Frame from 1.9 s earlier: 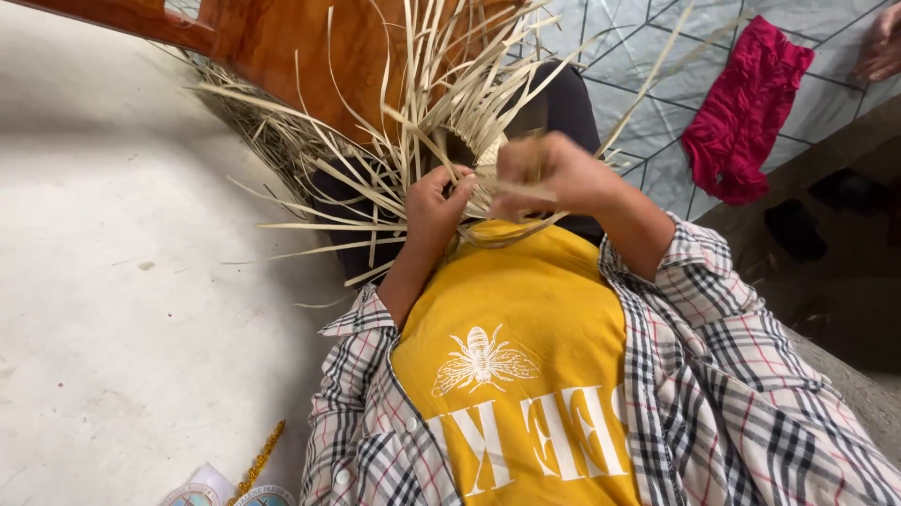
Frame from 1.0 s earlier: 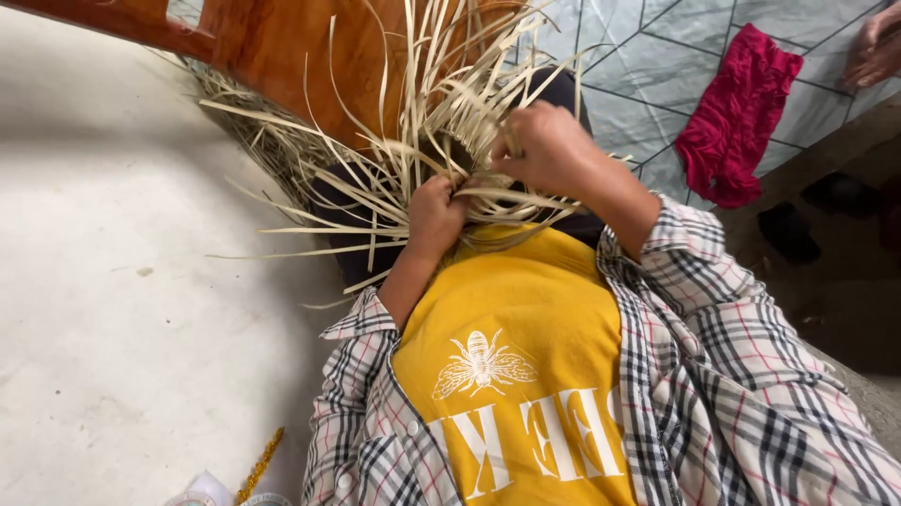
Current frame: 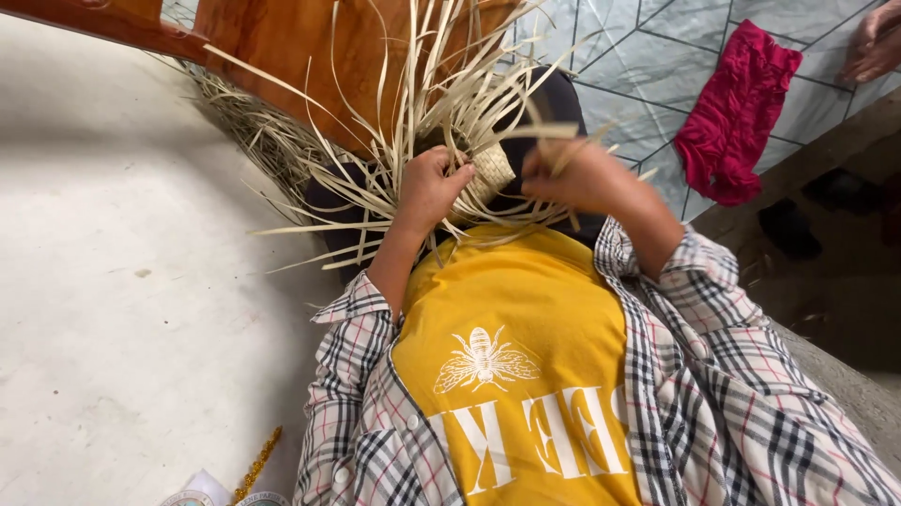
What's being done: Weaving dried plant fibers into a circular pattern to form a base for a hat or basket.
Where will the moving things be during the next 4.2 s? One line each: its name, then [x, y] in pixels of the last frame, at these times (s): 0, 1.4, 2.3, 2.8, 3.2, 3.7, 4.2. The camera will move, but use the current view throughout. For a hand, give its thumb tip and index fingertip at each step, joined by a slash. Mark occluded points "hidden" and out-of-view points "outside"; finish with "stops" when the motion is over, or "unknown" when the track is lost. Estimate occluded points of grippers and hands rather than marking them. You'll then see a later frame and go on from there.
partly woven straw basket with loose strands: [467, 163] [447, 175] [448, 178] [444, 182] [444, 180] [443, 187] [435, 187]
left hand: [472, 168]/[468, 176] [433, 204]/[435, 203] [425, 216]/[420, 223] [411, 229]/[406, 229] [431, 217]/[425, 210] [382, 232]/[382, 226] [360, 232]/[363, 204]
right hand: [534, 185]/[546, 160] [468, 153]/[464, 148] [458, 173]/[460, 168] [455, 180]/[461, 173] [458, 178]/[463, 167] [465, 187]/[459, 181] [464, 185]/[468, 181]

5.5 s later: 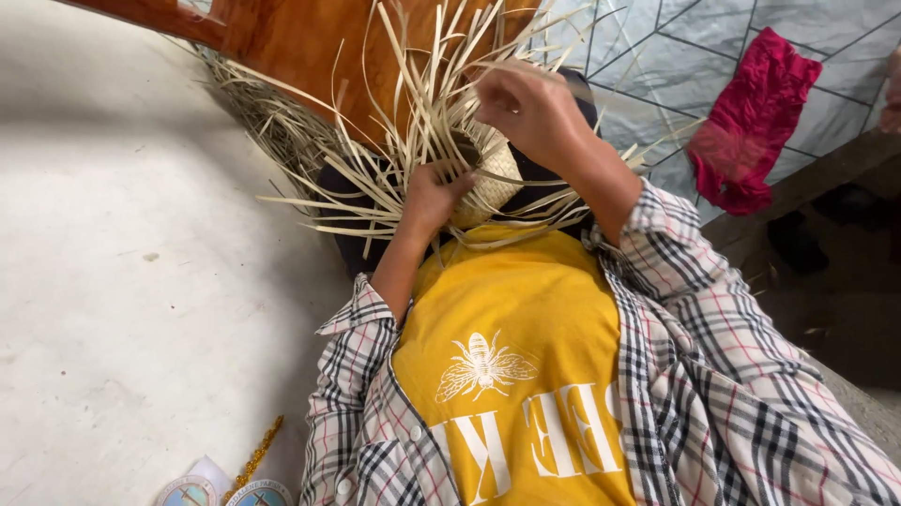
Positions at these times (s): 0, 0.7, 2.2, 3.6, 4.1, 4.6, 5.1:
partly woven straw basket with loose strands: [473, 163] [474, 165] [459, 180] [465, 176] [466, 181] stops
left hand: [477, 175]/[474, 172] [481, 176]/[477, 171] [493, 246]/[483, 252] [471, 187]/[454, 188] [449, 208]/[443, 204] [445, 218]/[438, 214] [455, 196]/[445, 193]
right hand: [482, 116]/[480, 95] [498, 134]/[504, 152] [479, 172]/[479, 166] [499, 151]/[490, 145] [484, 166]/[474, 163] [482, 172]/[482, 172] [482, 173]/[478, 176]

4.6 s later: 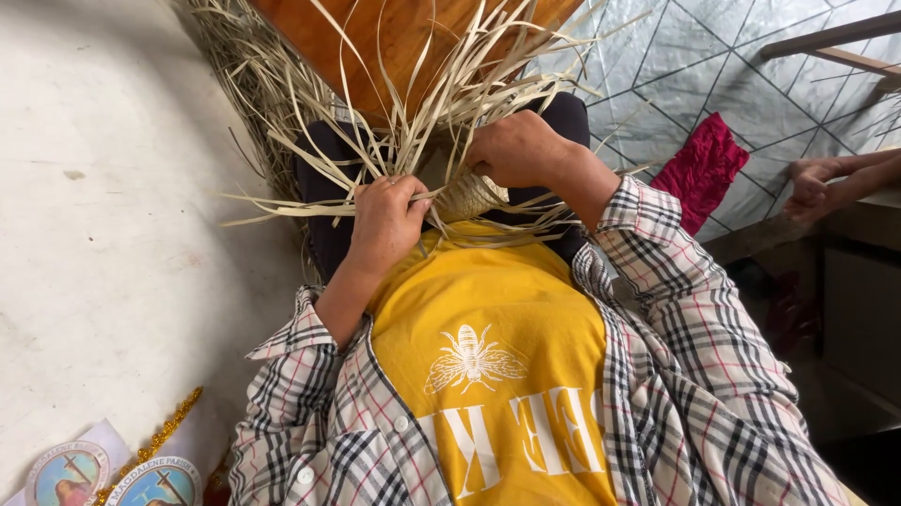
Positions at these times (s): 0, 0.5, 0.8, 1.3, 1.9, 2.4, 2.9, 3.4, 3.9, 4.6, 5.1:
partly woven straw basket with loose strands: [456, 177] [456, 178] [459, 175] [453, 168] [453, 163] [461, 160] [469, 160] [461, 164] [465, 163] [467, 157] [479, 163]
left hand: [431, 205]/[425, 200] [447, 186]/[436, 180] [444, 187]/[434, 191] [453, 192]/[444, 194] [448, 195]/[451, 191] [450, 192]/[454, 188] [460, 188]/[452, 186] [463, 184]/[463, 171] [468, 186]/[463, 190] [461, 175]/[461, 176] [468, 194]/[463, 188]
right hand: [474, 169]/[473, 169] [476, 169]/[470, 172] [474, 169]/[473, 171] [444, 170]/[451, 168] [469, 194]/[473, 194] [477, 201]/[477, 198] [489, 155]/[487, 160] [464, 170]/[466, 158] [489, 203]/[502, 199] [469, 205]/[477, 199] [499, 141]/[504, 129]

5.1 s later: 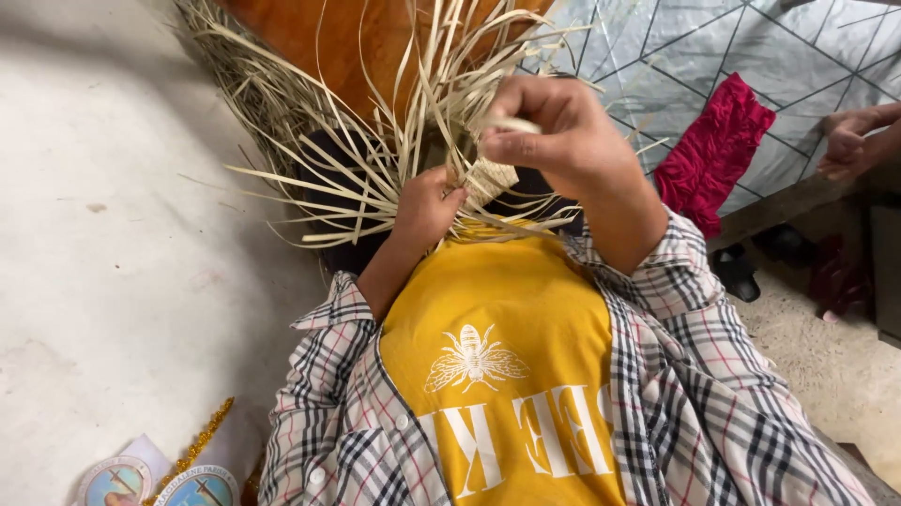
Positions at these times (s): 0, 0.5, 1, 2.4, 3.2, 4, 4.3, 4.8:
left hand: [465, 193]/[459, 187] [463, 188]/[463, 177] [463, 179]/[473, 167] [466, 184]/[461, 186] [477, 175]/[463, 183] [464, 172]/[461, 164] [456, 172]/[458, 155] [472, 165]/[464, 167]
right hand: [478, 144]/[482, 132] [446, 149]/[447, 146] [482, 206]/[485, 206] [457, 149]/[454, 138] [496, 167]/[499, 156] [506, 138]/[510, 123] [481, 170]/[494, 152] [503, 163]/[513, 163]

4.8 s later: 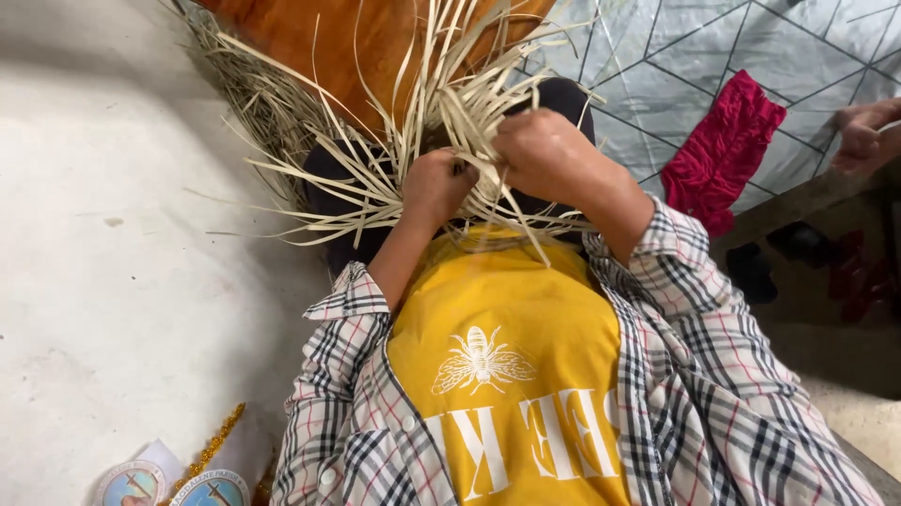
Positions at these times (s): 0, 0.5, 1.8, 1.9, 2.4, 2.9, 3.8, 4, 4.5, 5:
left hand: [470, 167]/[463, 170] [481, 170]/[462, 178] [431, 193]/[431, 191] [423, 192]/[428, 190] [419, 187]/[426, 187] [367, 202]/[370, 199] [475, 145]/[453, 156] [477, 149]/[449, 167] [478, 151]/[453, 181] [484, 154]/[477, 159]
right hand: [501, 164]/[511, 163] [879, 85]/[757, 67] [479, 150]/[453, 126] [476, 164]/[459, 151] [473, 166]/[471, 168] [472, 165]/[459, 158] [485, 171]/[491, 158] [481, 179]/[482, 175] [499, 139]/[498, 135] [479, 143]/[482, 142]

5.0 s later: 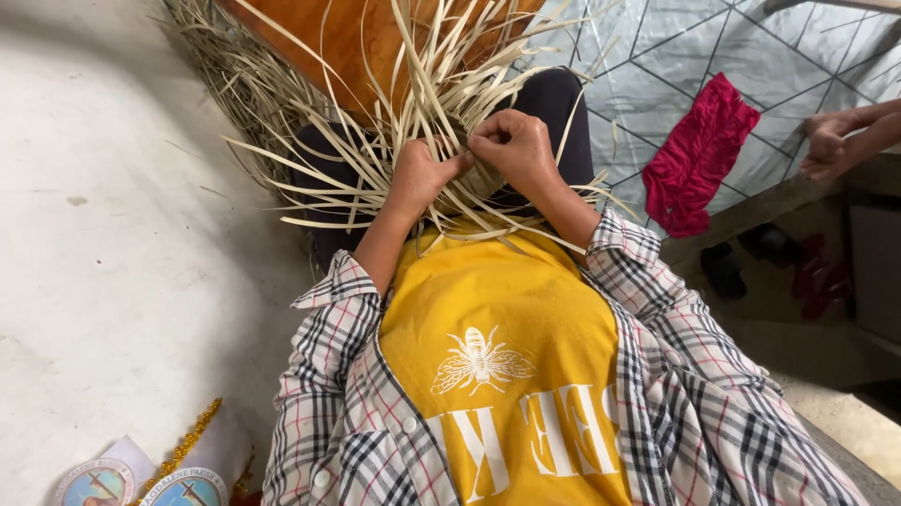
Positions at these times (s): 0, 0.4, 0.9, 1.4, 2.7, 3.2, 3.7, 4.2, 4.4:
partly woven straw basket with loose strands: [462, 166] [470, 156] [441, 167] [443, 168] [453, 176] stops
left hand: [476, 156]/[467, 160] [477, 154]/[464, 169] [466, 229]/[462, 237] [447, 169]/[451, 171] [445, 188]/[427, 194] [439, 193]/[427, 200] [428, 200]/[423, 194] [419, 199]/[411, 196] [417, 199]/[410, 198]
right hand: [470, 144]/[473, 143] [395, 275]/[386, 264] [467, 154]/[461, 147] [462, 164]/[464, 161] [459, 157]/[464, 120] [466, 175]/[459, 168] [454, 159]/[454, 145] [478, 169]/[460, 164] [467, 170]/[455, 169]

